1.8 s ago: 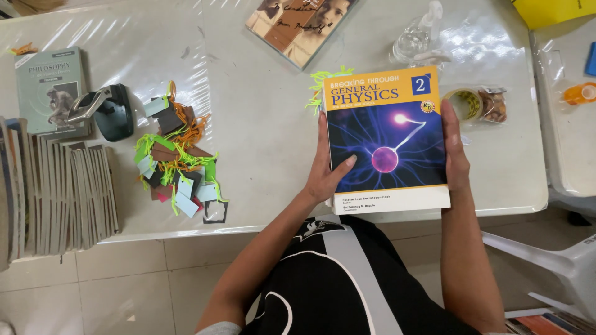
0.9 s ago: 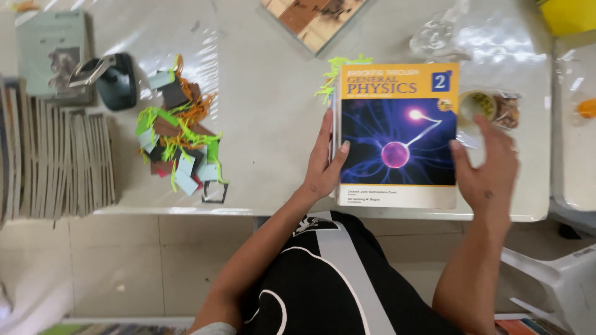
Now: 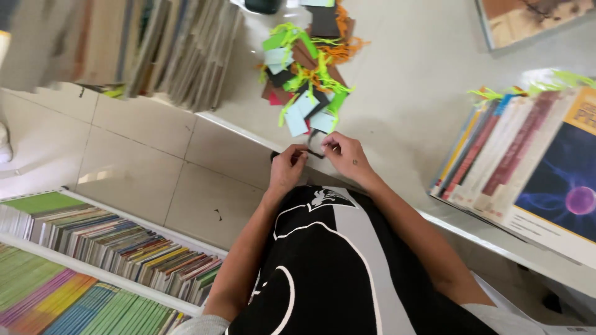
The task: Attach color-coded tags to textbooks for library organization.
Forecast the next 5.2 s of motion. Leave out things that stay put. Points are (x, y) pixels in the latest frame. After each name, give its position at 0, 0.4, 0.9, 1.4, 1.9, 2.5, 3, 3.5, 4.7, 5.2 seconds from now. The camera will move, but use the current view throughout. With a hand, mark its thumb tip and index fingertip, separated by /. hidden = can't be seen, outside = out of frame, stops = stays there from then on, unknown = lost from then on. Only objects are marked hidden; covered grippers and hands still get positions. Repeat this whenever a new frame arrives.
light blue tag with neon green yarn: (296, 121) (310, 128) (302, 160) (298, 167) (296, 169) (280, 176) (279, 174) (279, 174) (283, 153) (226, 43)
left hand: (305, 154)/(305, 147) (286, 154)/(284, 145) (304, 143)/(304, 134) (299, 146)/(296, 146) (297, 151)/(296, 150) (299, 147)/(286, 155) (299, 146)/(282, 154) (296, 146)/(280, 154) (258, 127)/(266, 132) (144, 158)/(136, 153)
right hand: (324, 147)/(325, 144) (311, 141)/(321, 137) (311, 172)/(311, 165) (311, 153)/(311, 144) (311, 152)/(314, 151) (301, 169)/(308, 167) (303, 171)/(308, 169) (303, 163)/(308, 161) (308, 170)/(303, 160) (237, 155)/(275, 44)

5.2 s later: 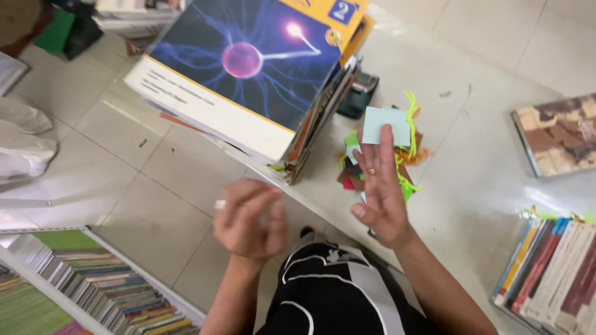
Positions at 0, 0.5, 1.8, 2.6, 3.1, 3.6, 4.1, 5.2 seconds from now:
yellow and blue General Physics textbook: (247, 65) (247, 65) (482, 129) (410, 227) (405, 226) (411, 224) (387, 206) (386, 203)
light blue tag with neon green yarn: (386, 127) (360, 78) hidden (442, 263) (454, 259) (482, 247) (403, 189) (387, 181)
left hand: (275, 197)/(273, 192) (198, 98)/(150, 75) (372, 229)/(356, 158) (356, 259)/(371, 220) (362, 265)/(388, 243) (351, 251)/(349, 240) (328, 233)/(321, 232) (329, 232)/(321, 232)
right hand: (353, 206)/(388, 127) (314, 158)/(359, 76) (530, 229)/outside (402, 275)/(442, 259) (418, 269)/(457, 255) (455, 256)/(481, 246) (401, 192)/(403, 188) (389, 188)/(388, 184)

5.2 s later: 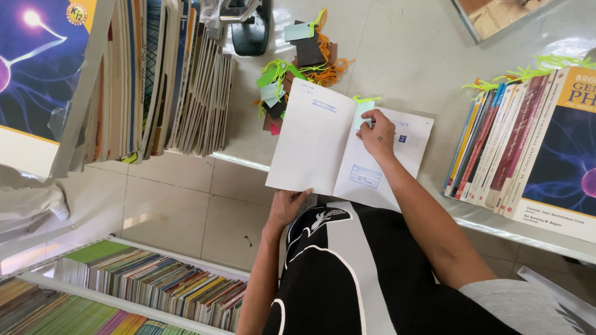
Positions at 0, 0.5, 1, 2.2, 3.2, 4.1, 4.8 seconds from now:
yellow and blue General Physics textbook: (348, 147) (350, 145) (377, 165) (385, 165) (390, 167) outside outside
left hand: (309, 190)/(304, 192) (313, 192)/(309, 192) (337, 210)/(335, 197) (363, 114)/(361, 112) (354, 172)/(338, 157) (521, 217)/(513, 152) (561, 202)/(545, 137)
right hand: (365, 122)/(363, 118) (358, 126)/(359, 119) (425, 123)/(416, 116) (382, 171)/(405, 151) (392, 185)/(410, 177) outside outside

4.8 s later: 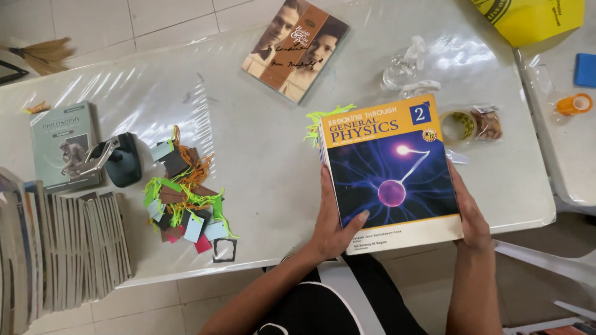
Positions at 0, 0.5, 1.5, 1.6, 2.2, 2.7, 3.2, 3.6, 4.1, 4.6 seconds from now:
yellow and blue General Physics textbook: (391, 174) (389, 175) (391, 198) stops
yellow and blue General Physics textbook: outside outside outside outside outside outside (52, 308) (277, 226) (302, 210) (295, 214)
light blue tag with neon green yarn: (216, 231) (216, 231) (216, 231) (216, 231) (216, 231) (216, 231) (216, 231) (216, 231) (216, 231) (216, 244)
left hand: (363, 216)/(323, 170) (356, 212)/(324, 170) (138, 285)/(126, 271) (105, 318)/(83, 309) outside outside outside (259, 284)/(241, 247) (257, 263)/(247, 240) (234, 278)/(228, 263)
right hand: (464, 202)/(437, 157) (476, 209)/(445, 163) (152, 292)/(132, 282) (122, 319)/(98, 311) outside (8, 307)/(3, 257) (149, 281)/(135, 221) (315, 234)/(314, 197) (326, 223)/(337, 200) (228, 243)/(229, 229)

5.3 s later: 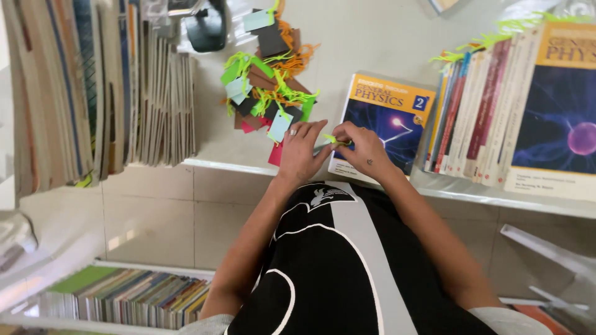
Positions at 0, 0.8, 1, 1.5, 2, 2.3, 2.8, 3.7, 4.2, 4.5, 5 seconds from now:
yellow and blue General Physics textbook: (384, 128) (384, 128) (384, 128) (384, 128) (384, 128) (384, 128) (384, 128) (388, 133) (390, 129) (355, 122) (348, 118)
light blue tag with neon green yarn: (322, 146) (364, 158) (359, 156) (361, 161) (361, 161) (361, 164) (368, 161) (444, 171) (491, 145) (434, 111) (370, 76)
left hand: (333, 147)/(324, 121) (359, 148)/(359, 145) (353, 144)/(348, 145) (350, 133)/(338, 145) (346, 132)/(343, 139) (352, 146)/(347, 150) (355, 145)/(352, 148) (366, 187)/(380, 157) (348, 172)/(352, 155) (318, 166)/(314, 165) (310, 162)/(305, 166)
right hand: (332, 147)/(338, 133) (372, 148)/(370, 144) (366, 148)/(366, 144) (358, 142)/(359, 140) (356, 144)/(355, 140) (358, 146)/(358, 141) (371, 151)/(376, 140) (430, 193)/(427, 184) (463, 179)/(464, 166) (414, 140)/(417, 124) (358, 96)/(361, 86)

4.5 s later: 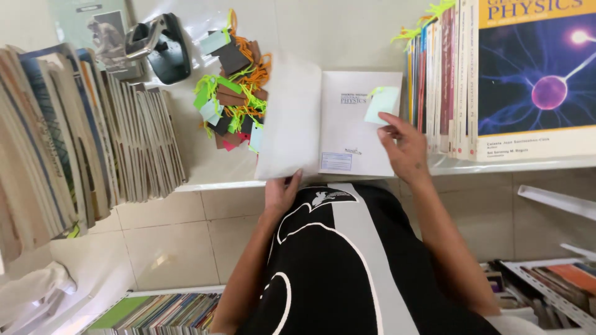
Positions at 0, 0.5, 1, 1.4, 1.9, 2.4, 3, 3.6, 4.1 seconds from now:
yellow and blue General Physics textbook: (328, 121) (317, 118) (314, 118) (325, 123) (318, 115) (322, 119) (322, 122) (323, 115) (327, 116)
light blue tag with neon green yarn: (382, 105) (327, 77) (332, 72) (328, 75) (347, 109) (350, 115) (347, 107) (329, 84) (334, 84)
left hand: (299, 172)/(297, 171) (290, 170)/(288, 174) (287, 170)/(286, 175) (296, 169)/(262, 152) (269, 149)/(247, 123) (334, 121)/(333, 93) (318, 128)/(309, 94) (263, 146)/(236, 131) (265, 147)/(241, 131)
right hand: (382, 130)/(382, 114) (323, 95)/(325, 84) (330, 88)/(328, 83) (334, 86)/(333, 87) (348, 129)/(351, 109) (351, 139)/(355, 116) (335, 137)/(344, 107) (326, 107)/(333, 80) (329, 107)/(332, 80)

